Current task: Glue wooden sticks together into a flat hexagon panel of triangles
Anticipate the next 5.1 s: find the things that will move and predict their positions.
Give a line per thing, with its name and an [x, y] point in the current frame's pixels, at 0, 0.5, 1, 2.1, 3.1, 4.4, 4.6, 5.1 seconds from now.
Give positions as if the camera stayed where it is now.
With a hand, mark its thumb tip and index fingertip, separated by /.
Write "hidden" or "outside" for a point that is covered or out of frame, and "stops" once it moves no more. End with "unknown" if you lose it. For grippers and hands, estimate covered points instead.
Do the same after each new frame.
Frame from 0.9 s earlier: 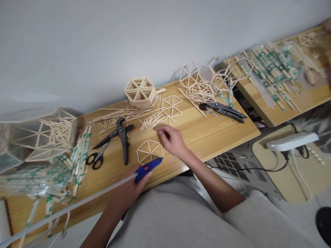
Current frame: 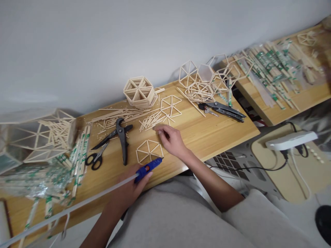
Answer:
blue hot glue gun: [147, 168] [145, 167] [146, 165] [148, 158] [149, 158] [144, 163] stops
left hand: [149, 172]/[146, 172] [147, 170]/[144, 170] [146, 170]/[144, 169] [151, 162]/[146, 167] [151, 162]/[146, 168] [145, 168]/[143, 171] stops
right hand: [159, 131]/[155, 132] [160, 131]/[155, 132] [160, 132]/[155, 132] [160, 149]/[157, 143] [160, 149]/[158, 144] stops

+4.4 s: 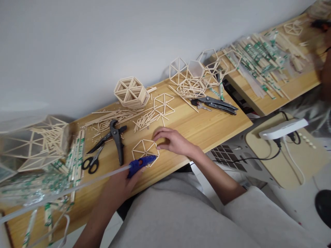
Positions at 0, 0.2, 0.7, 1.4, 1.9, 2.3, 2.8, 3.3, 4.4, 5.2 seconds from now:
blue hot glue gun: [141, 163] [141, 163] [141, 163] [138, 147] stops
left hand: [141, 168]/[140, 171] [141, 167]/[141, 168] [140, 168]/[139, 173] [141, 150]/[134, 161] [143, 149]/[136, 160] [142, 149]/[135, 159] [142, 149]/[137, 156] [143, 150]/[140, 153] [142, 150]/[140, 151] [142, 151]/[142, 150]
right hand: [155, 148]/[153, 143] [155, 148]/[154, 143] [155, 148]/[153, 144] [158, 140]/[154, 129] [161, 137]/[156, 129] [162, 137]/[156, 129] [162, 137]/[156, 129] stops

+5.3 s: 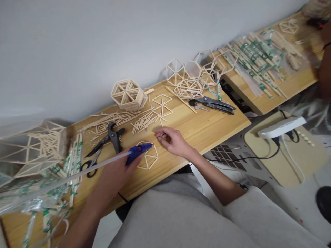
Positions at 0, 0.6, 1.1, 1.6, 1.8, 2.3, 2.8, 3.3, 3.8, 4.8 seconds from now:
blue hot glue gun: [138, 150] [138, 150] [139, 150] [137, 149] [138, 150] [120, 149] [120, 148] [121, 147] [120, 147] [119, 150]
left hand: [141, 155]/[139, 154] [141, 155]/[138, 157] [142, 154]/[140, 153] [140, 153]/[138, 154] [140, 154]/[138, 155] [124, 153]/[121, 161] [123, 150]/[120, 160] [124, 150]/[120, 160] [123, 151]/[119, 161] [123, 152]/[118, 162]
right hand: [160, 138]/[154, 134] [160, 138]/[155, 134] [160, 138]/[155, 134] [160, 138]/[154, 134] [160, 138]/[154, 134] [159, 137]/[154, 134] [149, 139]/[143, 140] stops

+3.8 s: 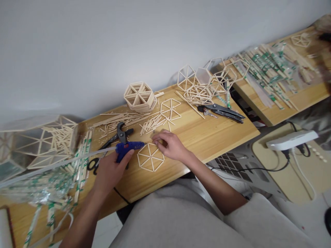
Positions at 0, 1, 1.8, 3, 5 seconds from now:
blue hot glue gun: [128, 147] [127, 150] [133, 150] [139, 160] [148, 162]
left hand: [131, 151]/[125, 161] [131, 153]/[125, 162] [136, 153]/[130, 164] [142, 163]/[141, 164] [149, 166]/[145, 171]
right hand: [157, 141]/[152, 142] [157, 141]/[152, 142] [156, 141]/[152, 141] [159, 136]/[153, 137] [159, 134]/[155, 135]

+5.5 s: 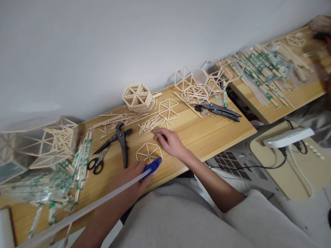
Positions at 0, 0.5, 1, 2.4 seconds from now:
blue hot glue gun: [152, 167] [133, 166] [113, 165] [106, 168]
right hand: [157, 134]/[153, 135] [157, 134]/[153, 135] [157, 135]/[153, 136] [169, 130]/[174, 137]

